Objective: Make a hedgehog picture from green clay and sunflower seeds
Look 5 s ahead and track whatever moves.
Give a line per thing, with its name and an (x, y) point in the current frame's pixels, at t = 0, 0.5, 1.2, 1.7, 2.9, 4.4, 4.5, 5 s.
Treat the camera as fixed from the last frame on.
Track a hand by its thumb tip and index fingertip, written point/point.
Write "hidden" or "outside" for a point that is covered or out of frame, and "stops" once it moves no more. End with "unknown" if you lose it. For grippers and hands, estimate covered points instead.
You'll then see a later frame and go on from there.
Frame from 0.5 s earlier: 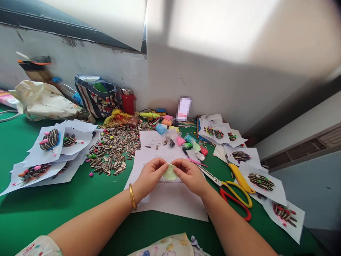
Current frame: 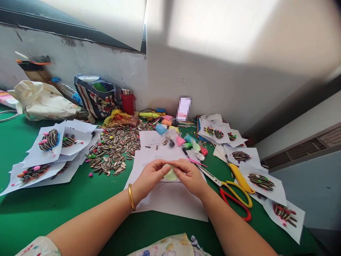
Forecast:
flat pale green clay disc: (170, 174) (170, 178) (168, 174) (169, 172) (172, 181) (171, 169) stops
left hand: (172, 167)/(173, 165) (175, 172)/(172, 174) (171, 167)/(171, 168) (171, 166)/(174, 167) (176, 173)/(174, 175) (164, 168)/(169, 161) (165, 168)/(170, 161) (165, 169)/(170, 164)
right hand: (174, 169)/(166, 163) (174, 172)/(164, 169) (180, 166)/(167, 164) (173, 169)/(168, 164) (174, 174)/(164, 170) (176, 166)/(176, 168) stops

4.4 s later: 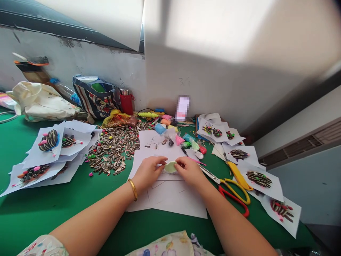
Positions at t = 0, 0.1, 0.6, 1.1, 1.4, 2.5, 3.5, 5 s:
left hand: (163, 167)/(168, 160) (164, 167)/(169, 160) (165, 168)/(169, 163) (168, 176)/(178, 171) (168, 176)/(176, 172) (167, 177)/(175, 172) (165, 177)/(174, 170) (166, 179)/(171, 164)
right hand: (175, 165)/(175, 167) (176, 164)/(174, 166) (176, 164)/(175, 165) (177, 163)/(172, 164) (182, 163)/(177, 161) (180, 173)/(172, 162) (176, 170)/(168, 159) (184, 168)/(174, 160)

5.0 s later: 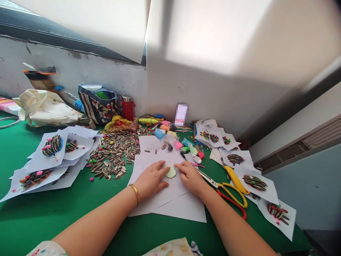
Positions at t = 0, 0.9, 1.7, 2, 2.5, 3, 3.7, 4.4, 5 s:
right hand: (183, 172)/(173, 165) (182, 186)/(176, 174) (177, 177)/(179, 175) (173, 177)/(178, 175) (169, 175)/(177, 172) (167, 176)/(176, 172) (170, 171)/(178, 169) (172, 176)/(178, 171) (175, 182)/(167, 179)

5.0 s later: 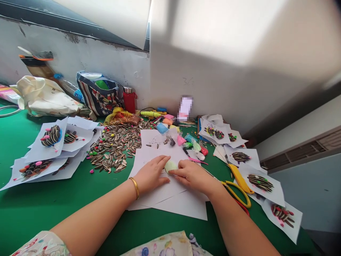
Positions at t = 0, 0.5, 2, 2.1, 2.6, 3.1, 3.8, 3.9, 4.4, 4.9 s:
right hand: (176, 178)/(169, 175) (174, 179)/(167, 175) (171, 173)/(166, 167) (171, 172)/(165, 167) (174, 168)/(166, 164) (175, 167)/(167, 163) (179, 164)/(171, 159) (179, 165)/(171, 160) (179, 165)/(172, 162) (173, 171)/(165, 165)

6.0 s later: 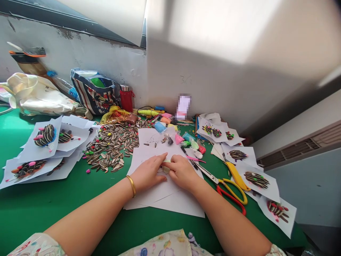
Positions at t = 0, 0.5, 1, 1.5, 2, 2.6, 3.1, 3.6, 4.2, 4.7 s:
left hand: (164, 177)/(169, 154) (165, 177)/(169, 154) (165, 178)/(168, 154) (164, 178)/(168, 154) (164, 177)/(169, 154) (165, 177)/(168, 154) (165, 178)/(170, 157) (165, 178)/(170, 163) (165, 176)/(170, 161) (164, 177)/(169, 160)
right hand: (171, 170)/(162, 166) (173, 173)/(164, 171) (174, 175)/(163, 172) (174, 175)/(164, 170) (172, 173)/(162, 168) (173, 170)/(162, 162) (177, 167)/(169, 161) (177, 162)/(177, 164) (177, 160)/(176, 161) (177, 159)/(173, 157)

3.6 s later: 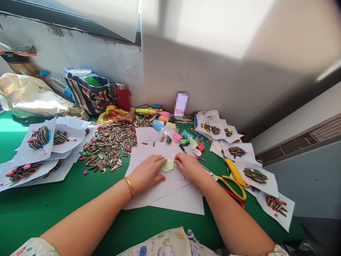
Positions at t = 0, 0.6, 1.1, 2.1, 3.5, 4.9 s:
right hand: (175, 161)/(176, 162) (176, 158)/(174, 159) (176, 157)/(172, 156) (175, 156)/(170, 153) (174, 157)/(169, 151) (176, 156)/(170, 149)

